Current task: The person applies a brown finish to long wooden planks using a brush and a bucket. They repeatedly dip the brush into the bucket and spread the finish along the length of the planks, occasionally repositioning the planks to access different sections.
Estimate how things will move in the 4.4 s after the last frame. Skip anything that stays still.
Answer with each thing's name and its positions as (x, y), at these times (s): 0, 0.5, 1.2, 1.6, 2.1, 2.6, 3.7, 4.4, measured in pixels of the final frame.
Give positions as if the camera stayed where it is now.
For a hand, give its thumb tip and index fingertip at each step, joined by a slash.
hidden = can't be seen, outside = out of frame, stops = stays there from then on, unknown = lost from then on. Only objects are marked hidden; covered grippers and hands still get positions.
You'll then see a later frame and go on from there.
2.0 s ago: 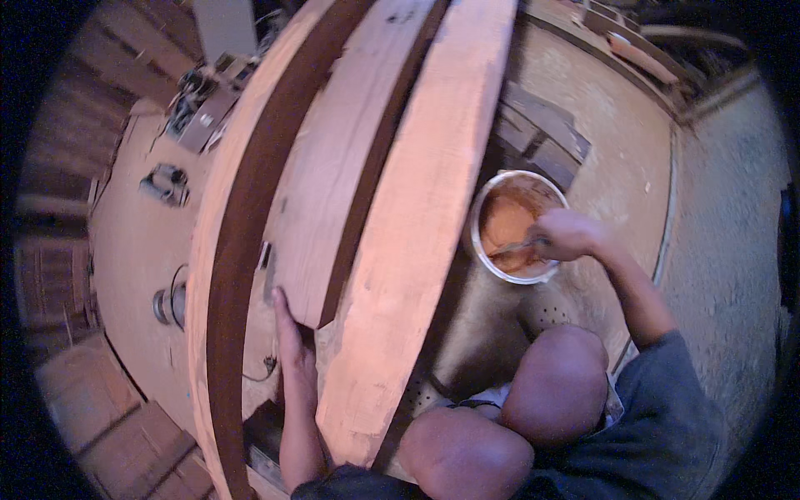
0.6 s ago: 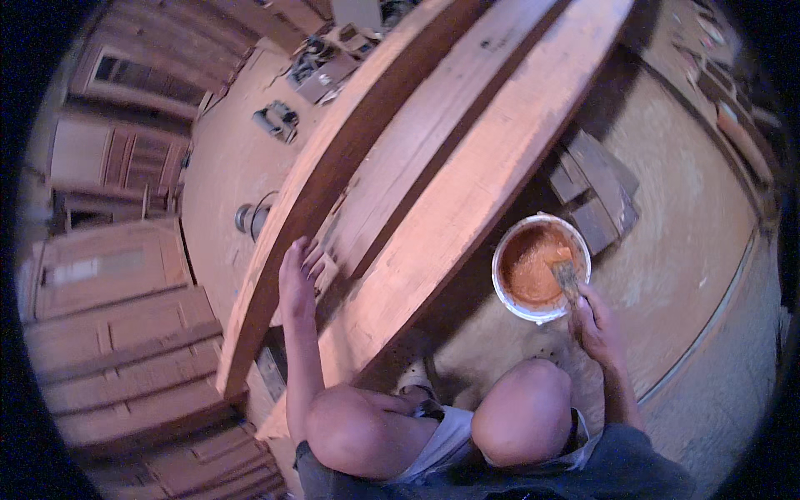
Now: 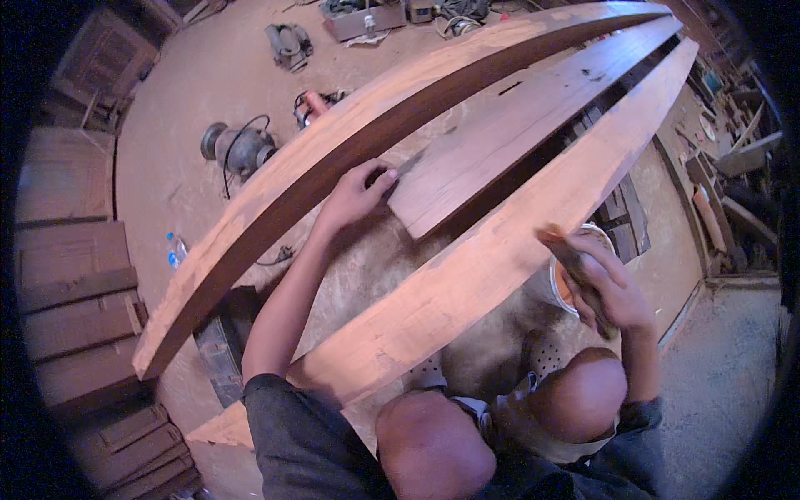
putty knife with wooden handle: (576, 271) (444, 222) (464, 196) (495, 188) (522, 163) (538, 137) (576, 122) (596, 106)
right hand: (584, 263)/(571, 226) (450, 236)/(437, 215) (476, 215)/(463, 195) (495, 194)/(489, 175) (524, 171)/(522, 159) (539, 141)/(537, 127) (574, 126)/(571, 114) (589, 106)/(590, 102)

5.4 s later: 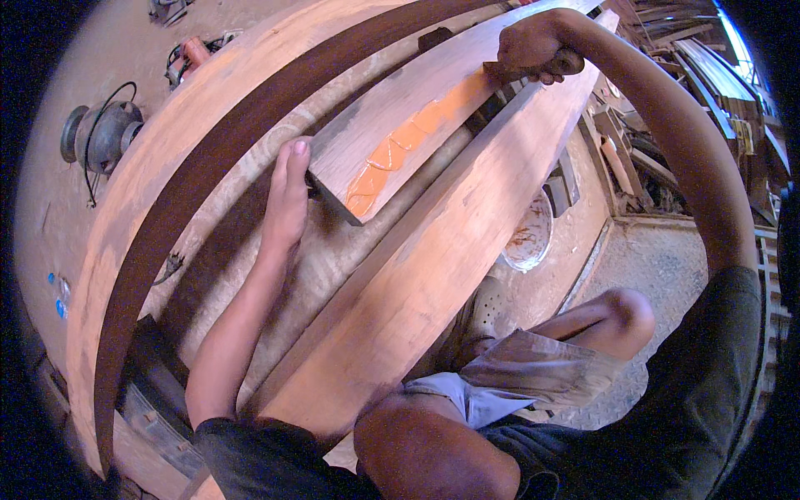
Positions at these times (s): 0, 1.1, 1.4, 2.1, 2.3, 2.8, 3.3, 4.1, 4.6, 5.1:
putty knife with wooden handle: (521, 70) (413, 165) (392, 204) (391, 249) (523, 105) (593, 80) (528, 72) (538, 55) (550, 55) (551, 47)
left hand: (298, 140)/(314, 144) (274, 123)/(318, 120) (273, 121)/(310, 119) (268, 129)/(310, 135) (274, 136)/(304, 145) (291, 201)/(271, 176) (349, 293)/(305, 249) (362, 361)/(307, 332) (365, 357)/(309, 330) (368, 355)/(309, 328)
right hand: (501, 75)/(530, 85) (406, 192)/(446, 193) (383, 227)/(420, 222) (381, 265)/(423, 259) (489, 72)/(470, 102) (592, 72)/(572, 57) (536, 80)/(526, 67) (540, 58)/(536, 51) (550, 53)/(546, 46) (552, 49)/(549, 44)

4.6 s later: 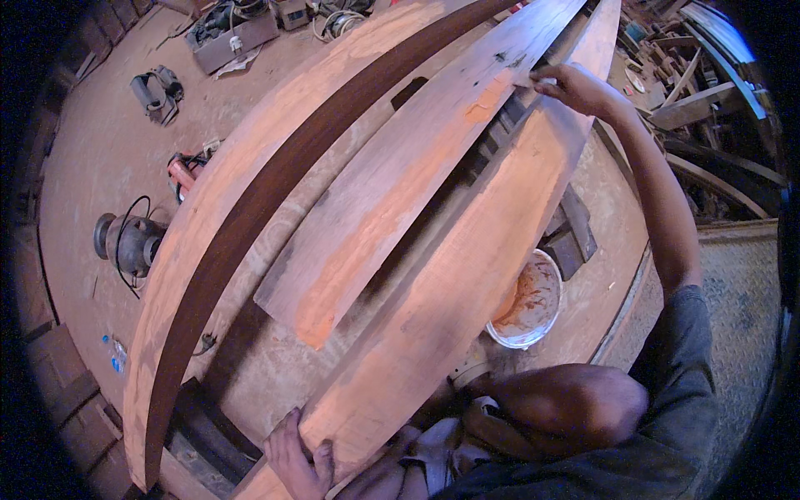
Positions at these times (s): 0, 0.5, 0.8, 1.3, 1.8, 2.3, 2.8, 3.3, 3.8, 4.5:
putty knife with wooden handle: (536, 81) (538, 69) (547, 65) (547, 65) (534, 101) (563, 60) (547, 73) (546, 67) (562, 50) (565, 41)
left hand: (330, 441)/(294, 414) (331, 441)/(294, 413) (329, 441)/(294, 412) (329, 444)/(296, 411) (308, 485)/(261, 434) (315, 486)/(271, 441) (311, 483)/(277, 444) (303, 459)/(272, 431) (298, 459)/(276, 427) (301, 460)/(281, 427)
right hand: (534, 81)/(531, 70) (539, 73)/(536, 65) (540, 65)/(536, 56) (539, 64)/(547, 69) (515, 115)/(528, 112) (543, 46)/(530, 43) (541, 72)/(537, 65) (541, 63)/(542, 70) (550, 52)/(557, 55) (547, 40)/(561, 47)

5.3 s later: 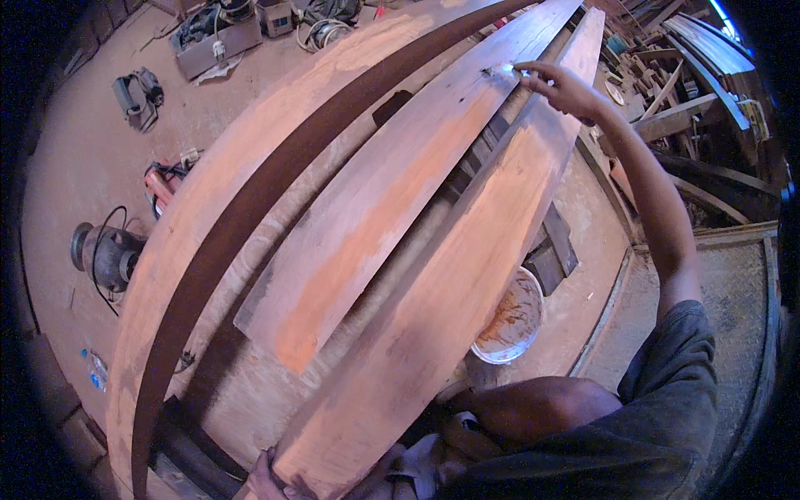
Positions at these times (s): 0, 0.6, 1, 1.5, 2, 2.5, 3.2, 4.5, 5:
putty knife with wooden handle: (528, 76) (531, 74) (504, 86) (519, 88) (518, 87) (529, 60) (507, 84) (502, 306) (543, 280)
right hand: (527, 77)/(517, 63) (528, 71)/(532, 69) (501, 90)/(496, 91) (517, 93)/(517, 87) (503, 78)/(505, 81) (519, 63)/(521, 67) (515, 86)/(515, 83) (494, 324)/(498, 295) (549, 277)/(549, 281)

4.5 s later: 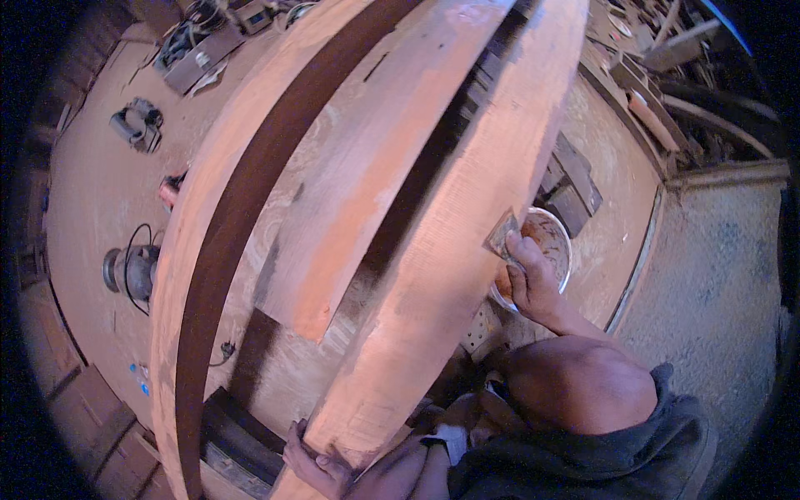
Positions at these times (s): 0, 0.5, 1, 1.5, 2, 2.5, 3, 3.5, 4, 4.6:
putty knife with wooden handle: (512, 249) (552, 216) (514, 184) (471, 37) (466, 23) (499, 52) (552, 118) (553, 247) (518, 220) (522, 20)
right hand: (507, 269)/(505, 238) (556, 212)/(559, 217) (519, 185)/(494, 168) (490, 53)/(483, 48) (474, 26)/(489, 26) (497, 46)/(488, 45) (544, 111)/(533, 74) (548, 249)/(551, 224) (521, 219)/(519, 205) (518, 14)/(533, 24)

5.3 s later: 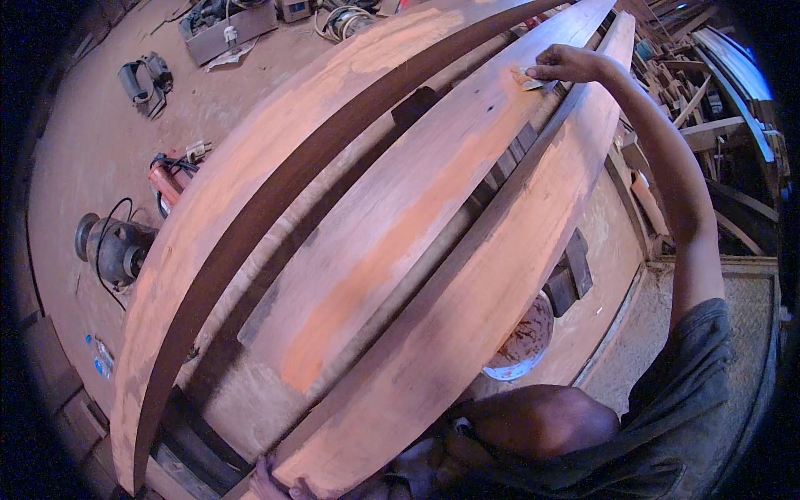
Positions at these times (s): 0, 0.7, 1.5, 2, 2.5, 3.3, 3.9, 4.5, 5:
putty knife with wooden handle: (542, 76) (581, 329) (478, 363) (561, 307) (652, 337) (496, 309) (552, 337) (571, 358) (548, 347)
left hand: (296, 485)/(261, 459) (295, 481)/(255, 452) (299, 483)/(260, 451) (300, 480)/(262, 451) (299, 479)/(261, 455) (296, 480)/(260, 451) (288, 478)/(256, 450) (288, 473)/(260, 456) (275, 473)/(250, 453)
right hand: (530, 76)/(555, 79) (593, 322)/(583, 308) (469, 376)/(473, 353) (564, 314)/(562, 309) (577, 364)/(579, 337) (498, 322)/(497, 316) (567, 350)/(557, 341) (570, 370)/(574, 355) (550, 356)/(540, 360)

